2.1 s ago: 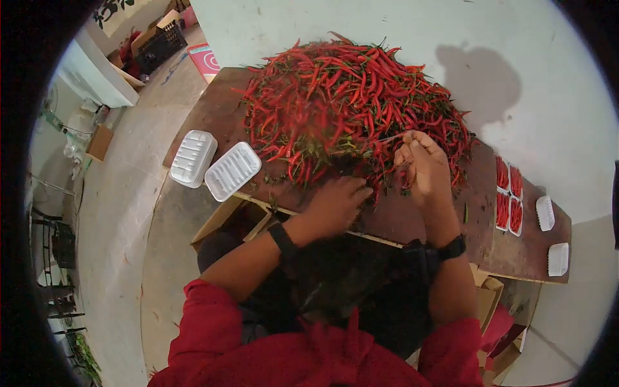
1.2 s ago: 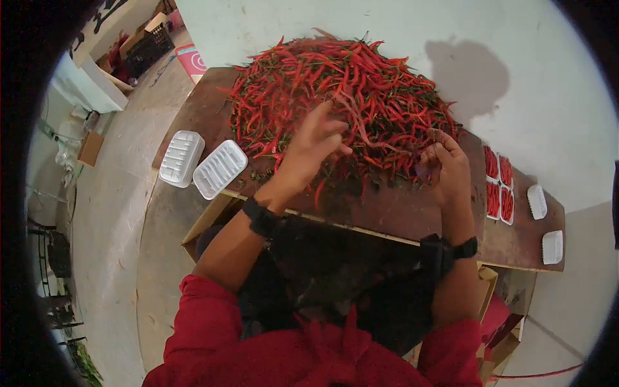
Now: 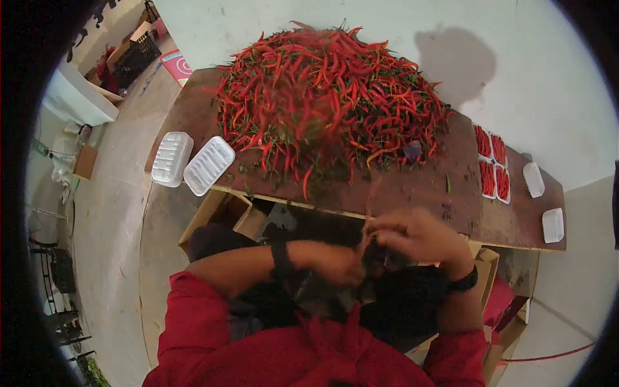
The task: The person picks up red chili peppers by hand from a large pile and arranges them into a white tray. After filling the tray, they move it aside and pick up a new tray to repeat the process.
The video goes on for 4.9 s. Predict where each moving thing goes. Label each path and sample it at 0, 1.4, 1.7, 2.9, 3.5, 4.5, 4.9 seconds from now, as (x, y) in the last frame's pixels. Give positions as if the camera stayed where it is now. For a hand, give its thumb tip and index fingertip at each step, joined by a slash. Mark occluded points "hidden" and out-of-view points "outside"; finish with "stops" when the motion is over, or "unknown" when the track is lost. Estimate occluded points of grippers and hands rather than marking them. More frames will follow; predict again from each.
bunch of orange chili peppers: (380, 155) (387, 152) (383, 163) (406, 161) (394, 161) (402, 159) (387, 177)
left hand: (361, 286)/(369, 280) (366, 188)/(365, 177) (370, 185)/(368, 180) (357, 154)/(363, 141) (366, 164)/(365, 153) (368, 161)/(364, 159) (364, 162)/(357, 165)
right hand: (382, 241)/(367, 234) (380, 167)/(382, 165) (375, 174)/(374, 173) (400, 165)/(393, 163) (383, 169)/(381, 172) (397, 159)/(395, 160) (382, 178)/(382, 171)

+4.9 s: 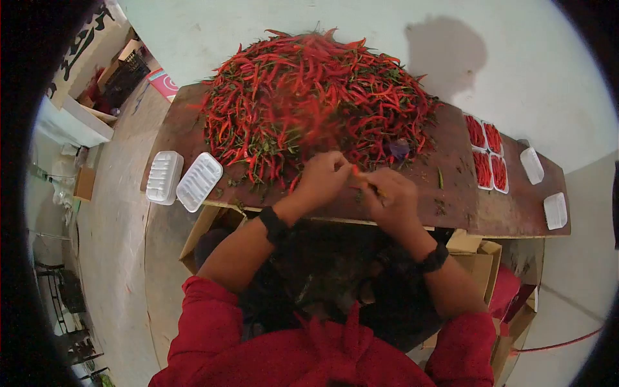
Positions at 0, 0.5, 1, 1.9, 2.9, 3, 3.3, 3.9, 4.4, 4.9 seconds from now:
bunch of orange chili peppers: (368, 181) (385, 174) (385, 190) (366, 177) (365, 177) (376, 171) (389, 178) (381, 182) (367, 179) (364, 176)
left hand: (347, 166)/(342, 169) (346, 194)/(347, 184) (308, 138)/(310, 130) (355, 162)/(348, 167) (351, 190)/(347, 186) (353, 212)/(353, 204) (297, 149)/(292, 138) (229, 133)/(223, 127) (287, 138)/(277, 128) (344, 191)/(340, 180)
right hand: (363, 182)/(364, 175) (396, 160)/(387, 164) (381, 172)/(373, 175) (353, 183)/(356, 177) (362, 180)/(369, 180) (374, 167)/(375, 171) (394, 162)/(385, 165) (384, 165)/(374, 174) (355, 170)/(354, 177) (350, 175)/(346, 174)

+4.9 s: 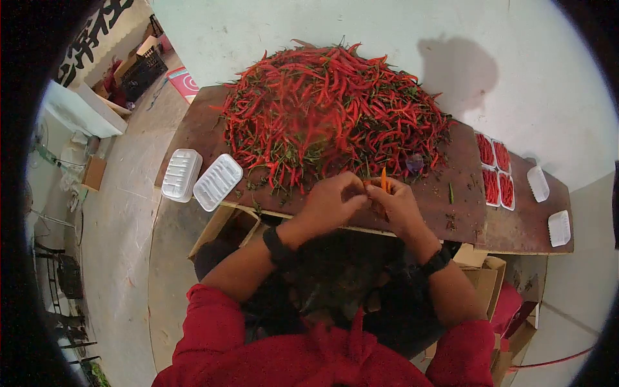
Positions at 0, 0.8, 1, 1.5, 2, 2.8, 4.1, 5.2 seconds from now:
bunch of orange chili peppers: (383, 188) (290, 206) (269, 210) (225, 219) hidden hidden hidden hidden
white plastic tray: (218, 182) (218, 182) (218, 182) (218, 182) (218, 182) (230, 172) (370, 217) (374, 203)
left hand: (364, 200)/(361, 190) (309, 205)/(307, 201) (300, 219)/(295, 208) (307, 306)/(301, 299) (313, 276)/(314, 266) (246, 172)/(242, 168) (367, 205)/(367, 202) (364, 205)/(368, 188)
right hand: (369, 186)/(365, 185) (308, 205)/(309, 208) (299, 216)/(296, 217) (227, 213)/(222, 210) (309, 186)/(307, 184) (408, 194)/(399, 193) (366, 221)/(370, 187) (369, 208)/(375, 175)

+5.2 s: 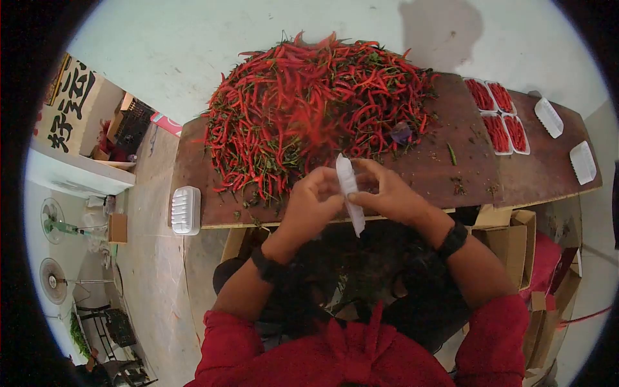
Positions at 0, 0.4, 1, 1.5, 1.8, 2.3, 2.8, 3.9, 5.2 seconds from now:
white plastic tray: (348, 194) (346, 195) (279, 167) (228, 203) (226, 200) (226, 208) stops
white plastic tray: (351, 194) (350, 195) (352, 181) (337, 188) (337, 189) (343, 199) stops
left hand: (342, 197)/(344, 178) (345, 198)/(347, 180) (261, 175)/(261, 159) (234, 214)/(229, 208) (246, 216)/(239, 209) (340, 214)/(342, 201) (336, 212)/(342, 209) stops
right hand: (349, 199)/(353, 161) (347, 199)/(346, 161) (358, 172)/(350, 152) (342, 177)/(335, 160) (341, 177)/(335, 162) (339, 196)/(347, 169) (341, 205)/(342, 172) (340, 207)/(340, 177) (342, 203)/(342, 171)

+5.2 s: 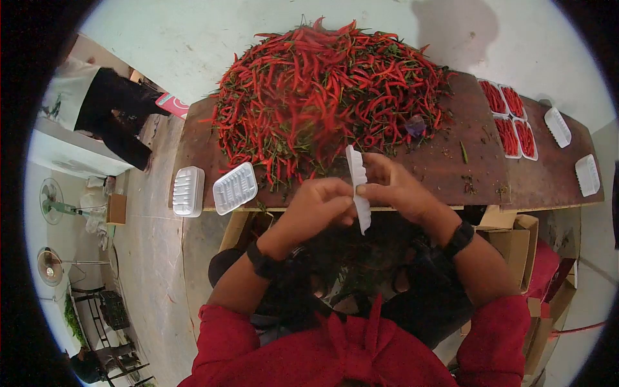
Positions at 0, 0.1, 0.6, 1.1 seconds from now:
left hand: (350, 200)/(353, 201) (348, 191)/(351, 192) (343, 190)/(347, 184) (351, 191)/(354, 185)

